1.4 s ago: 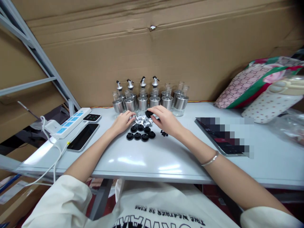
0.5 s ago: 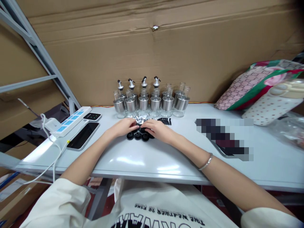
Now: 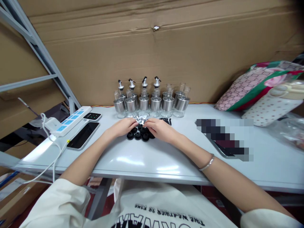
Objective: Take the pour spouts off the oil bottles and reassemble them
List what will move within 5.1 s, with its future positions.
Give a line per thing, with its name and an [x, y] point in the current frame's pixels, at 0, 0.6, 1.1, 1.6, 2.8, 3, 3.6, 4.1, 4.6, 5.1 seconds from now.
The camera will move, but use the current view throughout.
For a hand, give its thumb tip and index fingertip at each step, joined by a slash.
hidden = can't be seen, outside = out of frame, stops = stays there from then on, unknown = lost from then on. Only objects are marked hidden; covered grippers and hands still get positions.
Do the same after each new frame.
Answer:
left hand: [138, 124]/[135, 128] [139, 124]/[137, 128] [139, 125]/[137, 130] [138, 126]/[136, 129] [139, 123]/[133, 129] [139, 123]/[133, 128] [138, 123]/[138, 127] [138, 124]/[138, 127] [138, 123]/[136, 127] [138, 118]/[137, 122]
right hand: [148, 127]/[142, 128] [150, 128]/[143, 131] [150, 128]/[143, 130] [153, 127]/[149, 129] [156, 132]/[154, 136] [156, 133]/[154, 136] [155, 132]/[154, 135] [155, 132]/[154, 135] [153, 126]/[153, 128] [156, 108]/[155, 103]

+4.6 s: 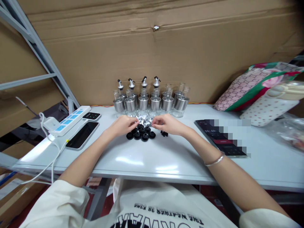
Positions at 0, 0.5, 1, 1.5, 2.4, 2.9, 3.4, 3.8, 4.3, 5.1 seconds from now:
glass oil bottle with steel sleeve: [155, 96] [155, 96] [155, 96] [156, 94] [164, 105] [169, 95] [171, 106] [174, 121] [180, 124] [153, 94]
silver pour spout: [156, 83] [156, 83] [156, 83] [156, 84] [177, 59] [182, 67] [188, 76] [193, 83] [192, 72] hidden
black round stopper: hidden hidden hidden hidden [176, 70] [180, 77] [185, 85] [189, 91] [189, 79] hidden
left hand: [138, 123]/[136, 127] [138, 118]/[137, 122] [138, 79]/[140, 78] [123, 75]/[125, 77] [186, 103]/[181, 61] [176, 101]/[173, 96] [182, 107]/[177, 100] [189, 127]/[187, 114] [194, 130]/[188, 117] [160, 89]/[155, 85]
right hand: [153, 126]/[153, 128] [156, 108]/[154, 103] [172, 74]/[171, 70] [151, 78]/[155, 79] [176, 30]/[179, 55] [164, 44]/[168, 71] [159, 45]/[172, 73] [172, 34]/[194, 68] [193, 17]/[205, 54] [152, 86]/[150, 72]

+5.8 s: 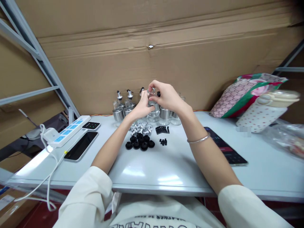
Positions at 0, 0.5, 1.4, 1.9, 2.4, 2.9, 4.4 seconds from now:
left hand: [153, 108]/[154, 95] [150, 110]/[154, 102] [148, 112]/[152, 108] [148, 114]/[153, 108] [150, 116]/[156, 108] [156, 112]/[157, 104] [148, 132]/[143, 132]
right hand: [152, 98]/[150, 93] [153, 101]/[152, 98] [154, 105]/[152, 101] [155, 104]/[153, 100] [160, 97]/[156, 98] [152, 89]/[153, 95] [148, 126]/[154, 135]

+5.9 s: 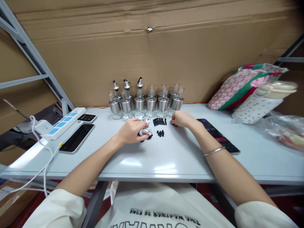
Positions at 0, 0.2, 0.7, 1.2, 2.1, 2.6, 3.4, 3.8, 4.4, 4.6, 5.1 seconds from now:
silver pour spout: [146, 132] [146, 132] [146, 131] [144, 131] [151, 155] [156, 149] [148, 124] [148, 124] [147, 122] [141, 116] [143, 119]
black round stopper: [141, 133] [141, 133] [140, 133] [147, 141] [161, 158] [159, 152] [145, 129] [144, 129] [143, 125] [140, 122] [142, 124]
black spout lever: [175, 125] [169, 124] [166, 122] [165, 121] [165, 121] [165, 121] [165, 121] [165, 121] [165, 121] [165, 121] hidden
small black spout cap: [151, 136] [151, 135] [151, 135] [150, 142] [147, 155] hidden hidden hidden [152, 119] [160, 107] [162, 121]
left hand: [147, 131]/[147, 130] [147, 132]/[147, 129] [146, 132]/[147, 128] [150, 132]/[145, 131] [147, 128]/[143, 132] [149, 129]/[144, 133] [150, 131]/[142, 131] [148, 130]/[143, 129] [146, 125]/[142, 124] [145, 122]/[135, 126] [147, 124]/[136, 128]
right hand: [172, 123]/[173, 126] [169, 122]/[171, 127] [167, 119]/[169, 125] [165, 115]/[166, 122] [153, 163]/[154, 152] [154, 146]/[155, 148] [150, 118]/[156, 124] [150, 116]/[158, 125] [152, 110]/[161, 121] [158, 104]/[160, 112] [164, 124]/[163, 125]

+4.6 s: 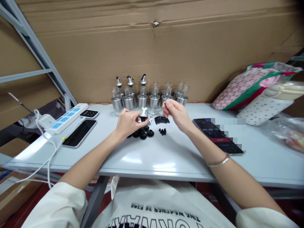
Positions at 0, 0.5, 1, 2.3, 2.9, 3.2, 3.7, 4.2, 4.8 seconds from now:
silver pour spout: [144, 113] [146, 116] [146, 116] [147, 118] [147, 116] [148, 116] [154, 118] [150, 117] [154, 120]
black round stopper: [143, 119] [145, 122] [145, 122] [145, 123] [145, 122] [146, 121] [149, 121] [153, 121] [159, 121]
small black spout cap: [165, 104] [165, 119] [163, 127] [163, 133] stops
left hand: [148, 119]/[137, 123] [150, 122]/[139, 125] [150, 122]/[140, 125] [149, 124]/[140, 125] [150, 124]/[144, 123] [149, 124]/[144, 120] [151, 125]/[153, 116] [147, 119]/[150, 113] [153, 126]/[148, 120]
right hand: [163, 101]/[164, 110] [167, 122]/[165, 123] [162, 125]/[166, 130] [159, 131]/[164, 132] [152, 121]/[152, 122] [148, 124]/[151, 121] [154, 125]/[154, 122] [150, 119]/[149, 119] [153, 114]/[162, 123]

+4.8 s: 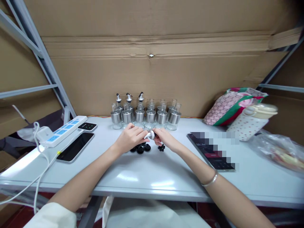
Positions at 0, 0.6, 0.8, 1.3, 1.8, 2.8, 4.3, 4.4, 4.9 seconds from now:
silver pour spout: [151, 135] [148, 134] [146, 133] [143, 130] [129, 122] [129, 124] [136, 130] stops
black round stopper: [155, 136] [152, 134] [150, 132] [148, 131] [150, 128] [155, 123] [145, 134] [142, 137] [138, 140]
left hand: [149, 140]/[145, 135] [149, 139]/[139, 137] [147, 137]/[136, 136] [143, 126]/[131, 136] [130, 116]/[118, 126] [127, 123]/[128, 124] [134, 130]/[136, 129] stops
right hand: [149, 129]/[158, 138] [147, 126]/[156, 136] [147, 125]/[153, 137] [147, 126]/[149, 139] [152, 131]/[149, 128] [156, 125]/[154, 122] [148, 135]/[144, 134] [145, 138]/[141, 136] [142, 139]/[134, 138]

